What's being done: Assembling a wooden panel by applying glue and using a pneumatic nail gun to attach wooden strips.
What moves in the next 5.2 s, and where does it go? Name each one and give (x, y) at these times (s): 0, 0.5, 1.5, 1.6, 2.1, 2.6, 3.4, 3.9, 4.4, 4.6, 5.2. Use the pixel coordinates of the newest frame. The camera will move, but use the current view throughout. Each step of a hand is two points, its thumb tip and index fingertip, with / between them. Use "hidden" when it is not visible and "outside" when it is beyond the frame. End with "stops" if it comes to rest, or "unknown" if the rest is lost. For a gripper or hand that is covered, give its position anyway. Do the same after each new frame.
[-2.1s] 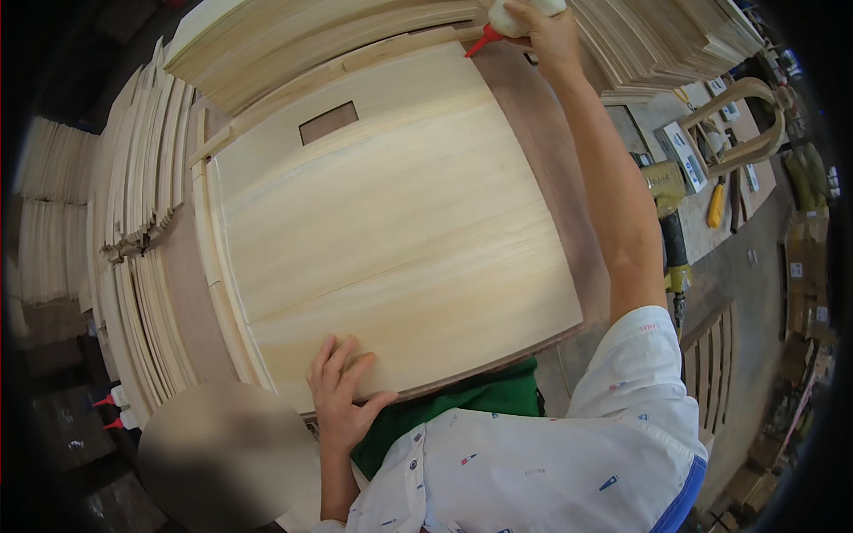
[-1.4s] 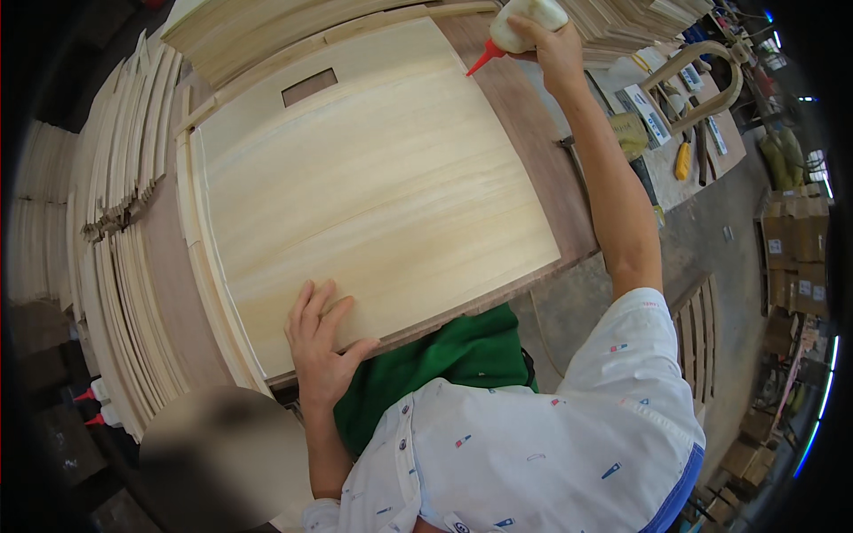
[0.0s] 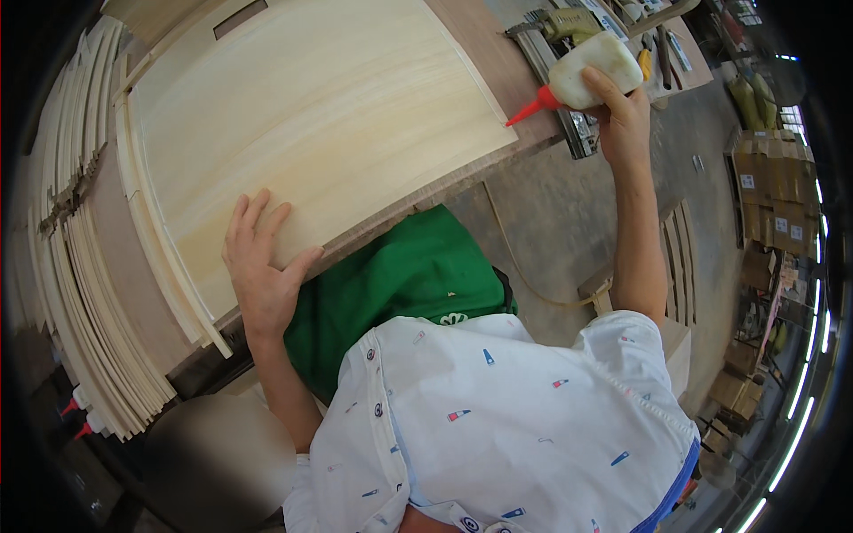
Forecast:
white glue bottle with red nozzle: (589, 73) (581, 81) (268, 204) (309, 181) (539, 115) (639, 108) (522, 2) outside stops
left hand: (313, 252)/(285, 208) (212, 249)/(199, 206) (193, 236)/(178, 190) (193, 237)/(179, 189) (184, 252)/(172, 202) (182, 257)/(167, 212) (154, 299)/(143, 289) (114, 159)/(110, 153) (115, 128)/(116, 130) (111, 131)/(111, 133) (103, 264)/(99, 248)
right hand: (589, 69)/(588, 53) (591, 84)/(573, 54) (265, 232)/(265, 165) (301, 212)/(303, 149) (532, 134)/(544, 92) (646, 111)/(643, 84) (533, 5)/outside (473, 19)/(464, 6) (508, 85)/(498, 68) (503, 93)/(492, 74) (273, 128)/(263, 112)

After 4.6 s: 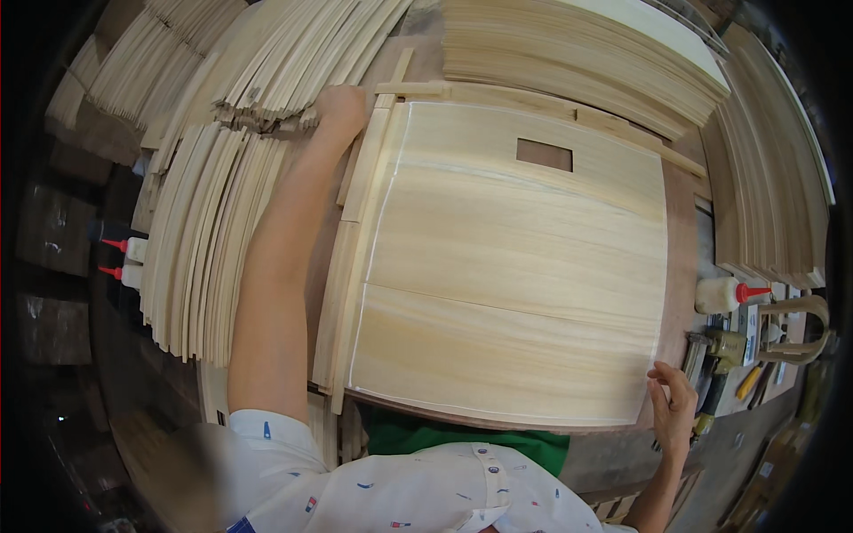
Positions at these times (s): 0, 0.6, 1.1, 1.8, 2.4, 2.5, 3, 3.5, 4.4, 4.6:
olive pneumatic nail gun: (721, 354) (721, 354) (721, 354) (721, 354) (721, 354) (721, 354) (723, 356) (733, 366) (454, 89) (457, 92)
flat wooden strip: hidden (306, 125) (386, 258) (365, 265) (367, 267) (371, 262) (375, 248) (366, 252) (389, 256) (389, 260)
left hand: (351, 103)/(348, 102) (272, 235)/(276, 211) (352, 387)/(355, 361) (346, 394)/(337, 369) (352, 384)/(349, 358) (362, 351)/(355, 318) (404, 167)/(397, 141) (395, 167)/(390, 139) (405, 168)/(403, 142) (405, 167)/(403, 141)
right hand: (653, 384)/(659, 366) (528, 331)/(529, 307) (389, 264)/(412, 227) (369, 266)/(388, 229) (681, 338)/(689, 314) (721, 343)/(729, 326) (724, 364)/(733, 364) (724, 377)/(725, 375) (440, 71)/(446, 75) (443, 74)/(450, 76)

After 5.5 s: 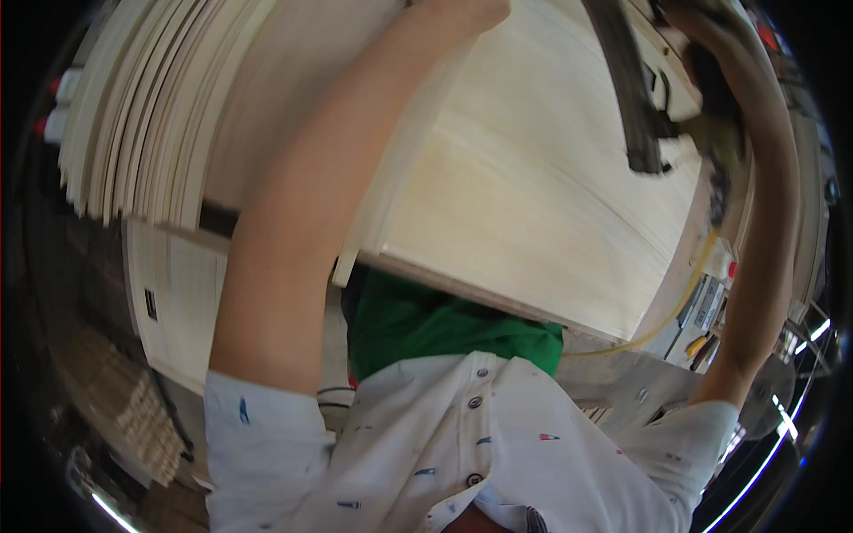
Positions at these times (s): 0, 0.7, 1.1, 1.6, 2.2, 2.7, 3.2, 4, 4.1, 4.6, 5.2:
olive pneumatic nail gun: (673, 67) (645, 319) (646, 329) (619, 341) (503, 210) (485, 211) (601, 263) (581, 236) (584, 234) (586, 229) (594, 229)
flat wooden strip: (424, 107) (411, 88) (414, 96) (408, 99) (412, 93) (416, 105) (415, 91) (400, 78) (402, 78) stops
left hand: outside (439, 117)/(449, 95) (447, 100)/(442, 88) (435, 124)/(434, 98) (417, 129)/(407, 62) (415, 120)/(410, 66) (413, 129)/(397, 66) (486, 6)/outside (487, 5)/outside (491, 3)/outside (496, 0)/outside
right hand: (662, 7)/(656, 7) (630, 281)/(642, 274) (633, 286)/(643, 276) (628, 298)/(635, 283) (496, 305)/(516, 274) (471, 306)/(486, 271) (590, 295)/(596, 271) (587, 288)/(604, 250) stops

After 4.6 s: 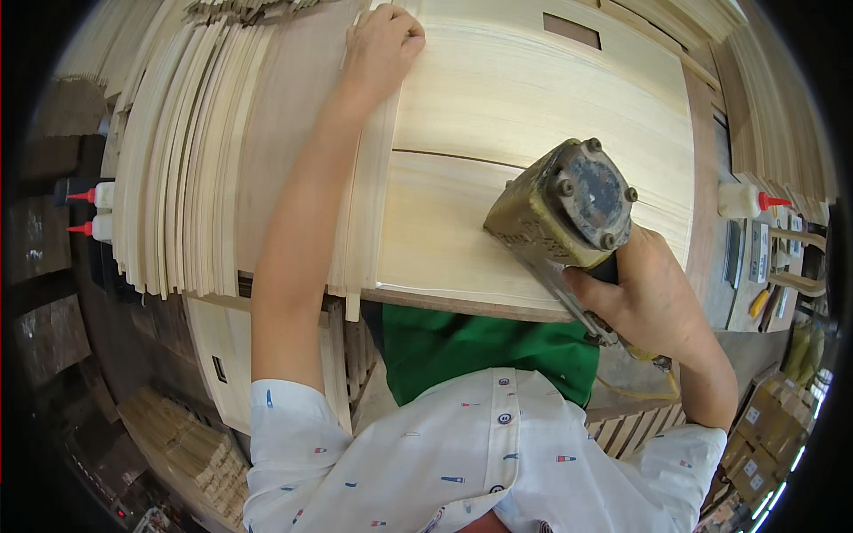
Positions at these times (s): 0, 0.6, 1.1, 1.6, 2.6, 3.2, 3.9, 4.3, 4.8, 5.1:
olive pneumatic nail gun: (565, 219) (567, 215) (568, 212) outside outside (440, 52) (440, 128) (427, 184) (734, 260) (741, 275)
left hand: (421, 40)/(416, 37) (421, 36)/(417, 37) (416, 41)/(412, 30) (391, 66)/(367, 27) (392, 64)/(370, 25) (393, 58)/(372, 20) (391, 56)/(373, 20) (392, 51)/(374, 16) (341, 56)/(338, 38) (234, 161)/(216, 147)

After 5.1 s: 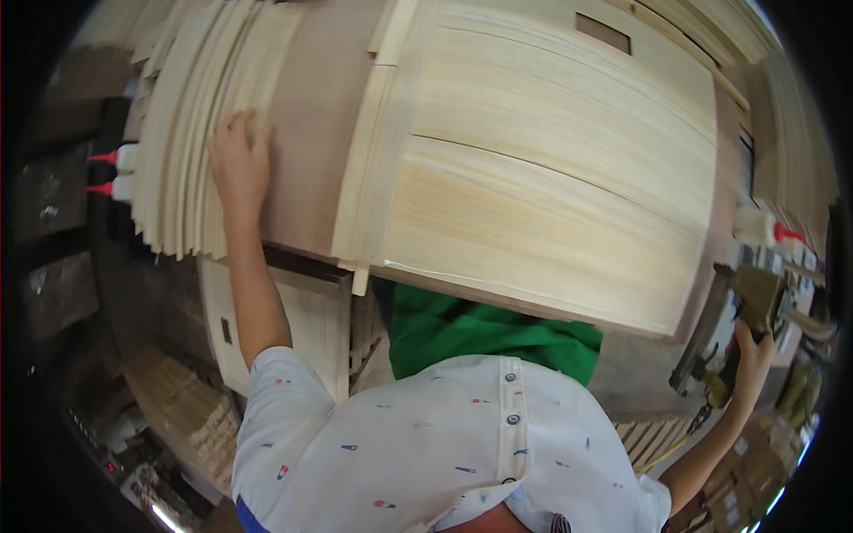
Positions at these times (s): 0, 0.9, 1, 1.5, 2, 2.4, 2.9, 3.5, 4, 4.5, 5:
olive pneumatic nail gun: (749, 309) (744, 309) (743, 310) (744, 316) (743, 326) (743, 327) (742, 330) (779, 154) (751, 97) (751, 90) outside
flat wooden strip: hidden (359, 37) (403, 30) (590, 58) (619, 16) (609, 17) (611, 19) (622, 21) (611, 19) (611, 7) outside
left hand: (267, 124)/(251, 110) (273, 142)/(276, 134) (300, 126)/(305, 117) (555, 64)/(563, 39) (594, 11)/(601, 3) (588, 12)/(594, 3) (578, 10)/(584, 4) (562, 2)/outside (562, 4)/outside (500, 13)/outside (499, 10)/outside
right hand: (743, 325)/(742, 328) (736, 324)/(734, 332) (735, 325)/(733, 333) (733, 327)/(730, 335) (731, 336)/(730, 339) (732, 336)/(730, 341) (733, 342)/(730, 348) (779, 163)/(773, 173) (747, 96)/(745, 110) (747, 94)/(747, 107) outside

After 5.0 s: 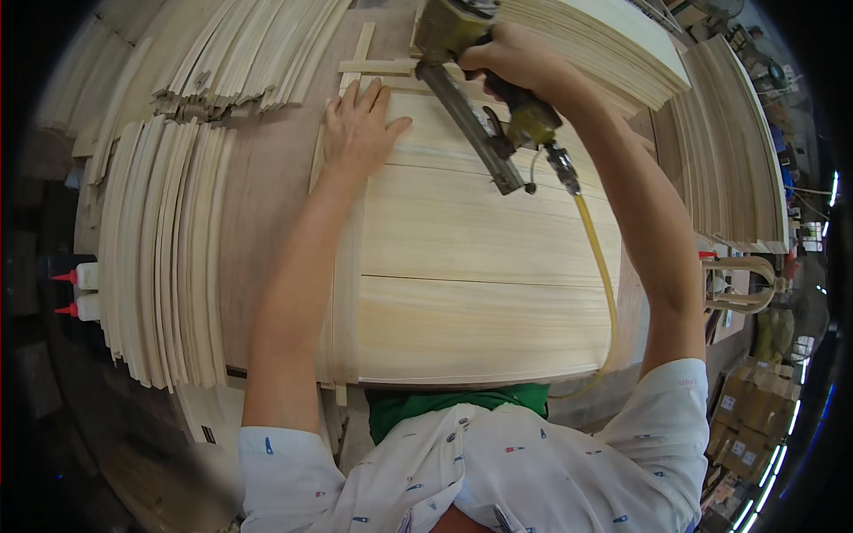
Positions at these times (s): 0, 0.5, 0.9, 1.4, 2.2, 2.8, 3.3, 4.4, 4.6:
olive pneumatic nail gun: (464, 56) (521, 73) (586, 96) (594, 105) (614, 117) (586, 93) (582, 92) (707, 308) (689, 357)
flat wooden strip: (407, 84) (470, 91) (501, 95) (493, 95) stops
stack of thin wooden strips: (160, 243) (160, 243) (160, 243) (160, 243) (186, 245) (233, 250) (249, 268) (226, 349) (226, 349)
left hand: (405, 121)/(383, 86) (402, 122)/(380, 88) (399, 119)/(377, 87) (183, 169)/(162, 161) (109, 206)/(111, 210) (180, 183)/(167, 194) (219, 216)/(190, 201) (509, 373)/(521, 360) (512, 369)/(523, 358)
right hand: (465, 63)/(474, 67) (514, 80)/(522, 84) (586, 106)/(592, 111) (596, 115)/(600, 123) (614, 123)/(619, 134) (586, 103)/(596, 114) (582, 102)/(592, 115) (706, 315)/(705, 314) (678, 369)/(681, 363)

